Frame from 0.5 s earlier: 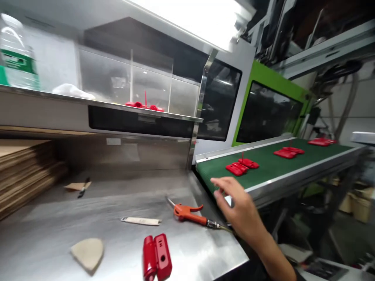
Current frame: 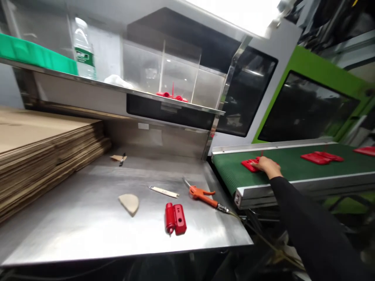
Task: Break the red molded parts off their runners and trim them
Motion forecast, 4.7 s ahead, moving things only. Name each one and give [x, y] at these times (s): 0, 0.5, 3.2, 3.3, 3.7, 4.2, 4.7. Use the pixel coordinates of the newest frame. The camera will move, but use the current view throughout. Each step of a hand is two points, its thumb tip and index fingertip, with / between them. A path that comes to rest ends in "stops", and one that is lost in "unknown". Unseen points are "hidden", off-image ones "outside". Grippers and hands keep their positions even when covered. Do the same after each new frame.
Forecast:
pair of red molded parts on a runner: [253, 165] [256, 165] [157, 243] [150, 244] [150, 238] [158, 238] [176, 243]
right hand: [252, 163]/[258, 162] [247, 166]/[253, 165] [204, 226]/[191, 216] [198, 230]/[186, 222] [198, 224]/[185, 220] [203, 223]/[193, 227] [204, 251]/[200, 230]

